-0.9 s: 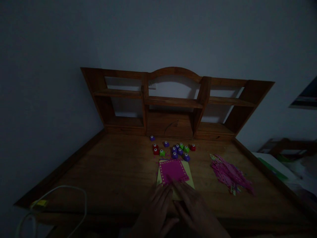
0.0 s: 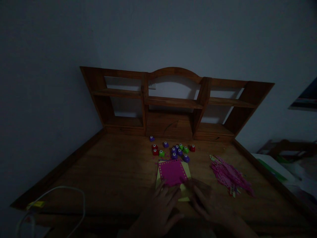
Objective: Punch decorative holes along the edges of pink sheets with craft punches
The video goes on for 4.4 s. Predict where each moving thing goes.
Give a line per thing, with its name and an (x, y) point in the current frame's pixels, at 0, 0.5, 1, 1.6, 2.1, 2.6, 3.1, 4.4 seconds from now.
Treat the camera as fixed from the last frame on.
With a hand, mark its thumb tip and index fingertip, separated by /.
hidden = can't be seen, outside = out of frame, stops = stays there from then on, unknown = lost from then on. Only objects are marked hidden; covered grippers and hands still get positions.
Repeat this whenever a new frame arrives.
left hand: (180, 217)/(183, 192) (166, 210)/(173, 191) (153, 210)/(161, 193) (162, 178)/(163, 172) stops
right hand: (196, 199)/(186, 182) (196, 199)/(187, 182) (199, 192)/(193, 180) (165, 189)/(164, 179) (162, 191)/(163, 184) (164, 192)/(165, 185) stops

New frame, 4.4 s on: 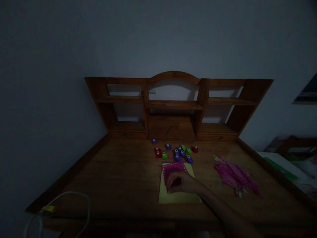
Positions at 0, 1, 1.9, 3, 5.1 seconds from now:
right hand: (170, 195)/(169, 189) (171, 196)/(169, 188) (174, 192)/(169, 187) (174, 194)/(170, 187) (178, 193)/(176, 188)

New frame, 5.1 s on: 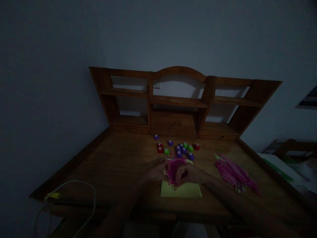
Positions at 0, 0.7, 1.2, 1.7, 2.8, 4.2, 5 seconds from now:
narrow pink punched paper strip: (174, 185) (177, 183) (180, 183) (180, 187) (182, 185) (180, 182) (185, 190)
right hand: (180, 187)/(177, 183) (182, 185)/(178, 180) (186, 185)/(180, 176) (185, 185)/(182, 181) (186, 184)/(184, 180) (189, 182)/(185, 177) (195, 188)/(184, 180)

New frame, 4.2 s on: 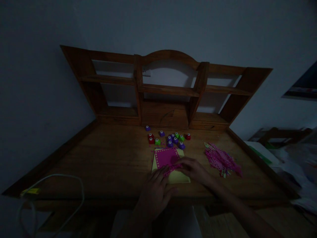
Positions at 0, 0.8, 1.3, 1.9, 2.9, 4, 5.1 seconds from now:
pink sheet with punched edges: (167, 159) (167, 159) (167, 159) (167, 159) (166, 158) (168, 159) (177, 166)
narrow pink punched paper strip: (170, 171) (174, 177) (177, 176) (176, 175) (180, 177) hidden hidden
left hand: (175, 189)/(174, 172) (171, 176)/(177, 167) (172, 176)/(178, 167) (170, 172)/(177, 164) (169, 172)/(180, 162) (170, 172)/(180, 163) (166, 176)/(172, 169)
right hand: (179, 170)/(175, 165) (184, 175)/(174, 168) (184, 174)/(176, 168) (183, 169)/(180, 162) (184, 170)/(180, 164) unknown

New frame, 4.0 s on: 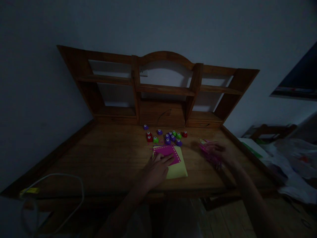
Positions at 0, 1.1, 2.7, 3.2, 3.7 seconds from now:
pink sheet with punched edges: (166, 155) (175, 161) (164, 156) stops
left hand: (168, 168)/(178, 158) (164, 170)/(170, 164) (159, 171)/(162, 165) (162, 166)/(163, 166) (161, 164)/(163, 166)

